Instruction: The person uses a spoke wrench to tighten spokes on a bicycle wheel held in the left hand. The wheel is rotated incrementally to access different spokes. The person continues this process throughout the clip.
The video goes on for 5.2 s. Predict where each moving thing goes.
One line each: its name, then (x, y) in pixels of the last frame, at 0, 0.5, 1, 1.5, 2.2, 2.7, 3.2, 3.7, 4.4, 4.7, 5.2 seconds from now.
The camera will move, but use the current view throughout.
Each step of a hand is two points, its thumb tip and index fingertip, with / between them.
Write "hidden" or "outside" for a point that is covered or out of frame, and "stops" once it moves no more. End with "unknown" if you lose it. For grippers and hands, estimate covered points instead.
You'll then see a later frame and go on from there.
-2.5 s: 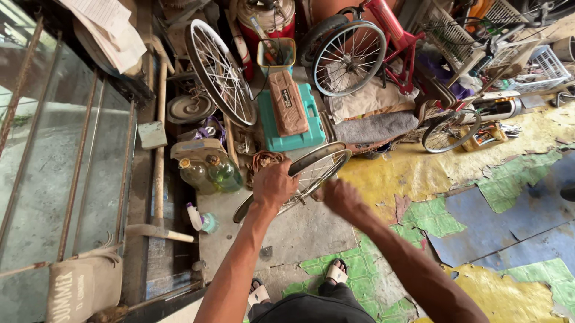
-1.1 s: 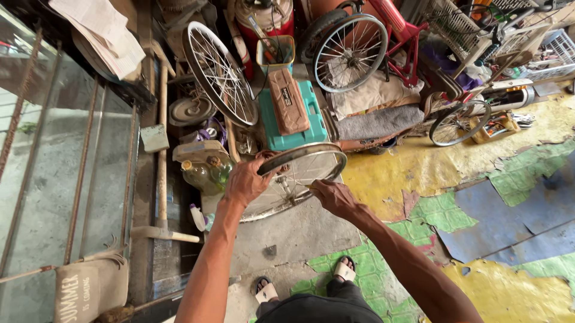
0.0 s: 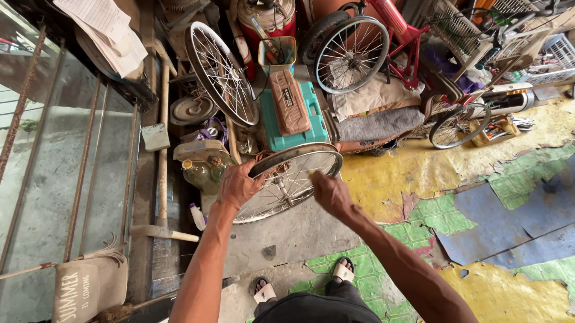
bare spoked bicycle wheel with rusty rim: (281, 183) (282, 184) (287, 185) (288, 185) (292, 179) (291, 179) (290, 181) (290, 180) (297, 181) (297, 179) (290, 181)
yellow-handled hand tool: (316, 179) (309, 187) (303, 202) (293, 201) (292, 197) (296, 202) (320, 170) (319, 187) (318, 179) (317, 175) (317, 169)
left hand: (269, 172)/(266, 160) (283, 176)/(265, 171) (290, 177)/(272, 177) (291, 175)/(273, 176) (297, 169)/(284, 169) (296, 165)/(280, 173) (298, 167)/(282, 165) (299, 168)/(283, 174) (314, 166)/(296, 175) (312, 164)/(296, 175) (297, 169)/(284, 173)
right hand: (313, 176)/(315, 184) (304, 183)/(309, 193) (299, 184)/(295, 197) (297, 183)/(290, 194) (297, 178)/(291, 192) (297, 187)/(292, 196) (312, 173)/(318, 172) (313, 186)/(316, 182) (323, 185)/(327, 183) (324, 182)/(327, 182) (316, 174)/(319, 170)

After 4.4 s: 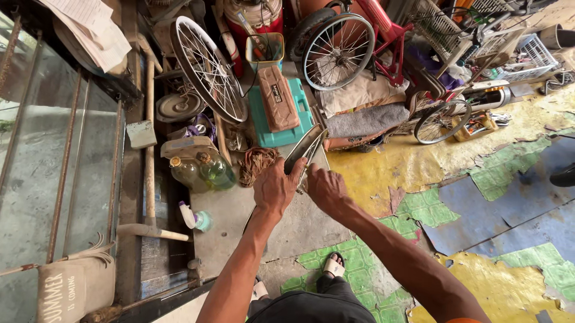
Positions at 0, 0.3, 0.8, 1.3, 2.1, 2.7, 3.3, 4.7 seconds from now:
bare spoked bicycle wheel with rusty rim: (287, 177) (287, 175) (280, 178) (272, 180) (267, 179) stops
yellow-handled hand tool: (308, 175) (307, 172) (306, 165) (293, 179) (258, 205) (261, 211) (268, 209) (278, 199)
left hand: (304, 161)/(286, 171) (301, 160)/(286, 171) (287, 165)/(274, 170) (272, 169)/(248, 176) (275, 153)/(253, 158) (267, 153)/(246, 163) (265, 148)/(244, 153) (268, 150)/(250, 161)
right hand: (313, 180)/(317, 179) (313, 178)/(316, 178) (305, 171)/(309, 166) (292, 181)/(296, 177) (261, 186)/(255, 198) (265, 191)/(258, 203) (267, 188)/(262, 201) (273, 196)/(278, 203)

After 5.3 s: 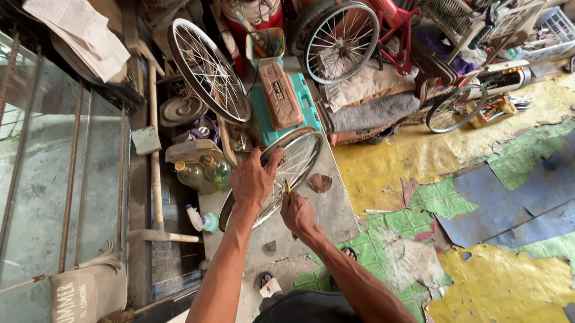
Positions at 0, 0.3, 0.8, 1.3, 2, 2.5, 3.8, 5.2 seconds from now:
yellow-handled hand tool: (290, 205) (297, 212) (293, 210) (302, 192) (303, 194) (304, 195) (293, 219) (310, 193)
left hand: (280, 151)/(261, 159) (288, 165)/(265, 160) (283, 165)/(263, 161) (290, 170)/(270, 169) (291, 172)/(268, 171) (290, 175)/(270, 162) (285, 157)/(260, 161) (295, 165)/(277, 162)
right hand: (285, 193)/(290, 201) (289, 200)/(293, 210) (287, 202)/(294, 209) (299, 194)/(304, 192) (301, 195)/(304, 192) (301, 198)/(307, 195) (290, 198)/(286, 212) (307, 194)/(312, 191)

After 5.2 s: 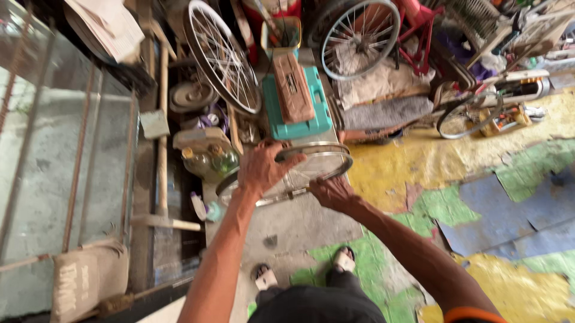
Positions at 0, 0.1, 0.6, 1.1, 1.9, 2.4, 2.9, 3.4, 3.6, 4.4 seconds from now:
bare spoked bicycle wheel with rusty rim: (284, 173) (284, 174) (286, 175) (286, 175) (285, 174) (283, 174) (280, 173) (282, 174) (282, 174) (274, 181)
yellow-handled hand tool: (314, 189) (313, 188) (315, 188) (312, 189) (295, 213) (288, 204) (296, 208) (316, 176) (310, 183) (295, 213)
left hand: (303, 161)/(284, 156) (303, 160)/(285, 153) (309, 163)/(285, 149) (307, 166)/(284, 156) (307, 155)/(283, 149) (300, 157)/(277, 161) (296, 152)/(272, 152) (301, 153)/(279, 150) (301, 153)/(277, 151) (300, 177)/(272, 161)
right hand: (311, 191)/(317, 188) (310, 190)/(315, 186) (313, 189)/(317, 186) (311, 189)/(315, 186) (292, 191)/(288, 205) (288, 187)/(282, 200) (291, 190)/(288, 203) (308, 170)/(312, 178) (304, 181)/(306, 186) (288, 199)/(288, 207)

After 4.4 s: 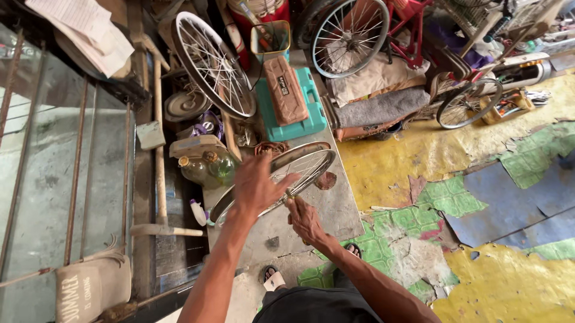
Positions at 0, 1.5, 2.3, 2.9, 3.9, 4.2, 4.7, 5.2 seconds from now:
bare spoked bicycle wheel with rusty rim: (272, 184) (280, 178) (281, 175) (284, 170) (284, 173) (286, 176) (294, 190) (288, 173)
yellow-handled hand tool: (296, 214) (289, 216) (283, 218) (271, 208) (298, 214) (311, 209) (323, 211) (282, 214)
left hand: (297, 178)/(269, 164) (280, 172)/(263, 174) (271, 163)/(268, 169) (273, 157)/(266, 177) (272, 157)/(264, 175) (277, 162)/(269, 178) (298, 181)/(288, 191) (277, 155)/(271, 177)
right hand: (288, 200)/(289, 208) (280, 195)/(278, 209) (277, 192)/(271, 205) (274, 189)/(272, 188) (290, 196)/(290, 204) (299, 192)/(300, 205) (307, 201)/(313, 210) (284, 194)/(281, 201)

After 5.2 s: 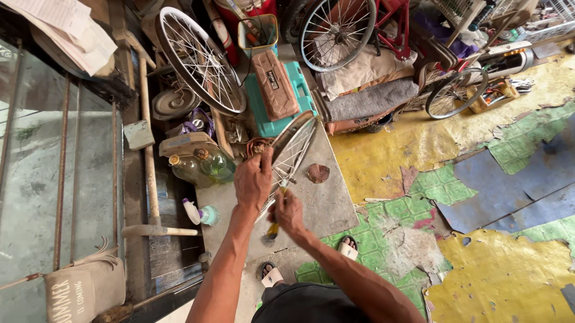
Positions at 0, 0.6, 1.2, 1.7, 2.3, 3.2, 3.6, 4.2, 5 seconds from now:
yellow-handled hand tool: (277, 210) (291, 212) (281, 225) (289, 208) (286, 204) (273, 211) (271, 208) (270, 205) (297, 211)
left hand: (269, 150)/(265, 172) (274, 159)/(273, 173) (276, 162)/(276, 173) (274, 150)/(272, 161) (270, 138)/(267, 158) (268, 155)/(259, 174) (264, 154)/(263, 174) (265, 148)/(257, 171) (271, 158)/(266, 172)
right hand: (278, 190)/(276, 197) (272, 205)/(279, 214) (277, 205)/(274, 215) (280, 194)/(280, 196) (283, 185)/(280, 195) (273, 189)/(268, 200) (272, 183)/(269, 196) (273, 182)/(270, 195) (282, 201)/(289, 203)

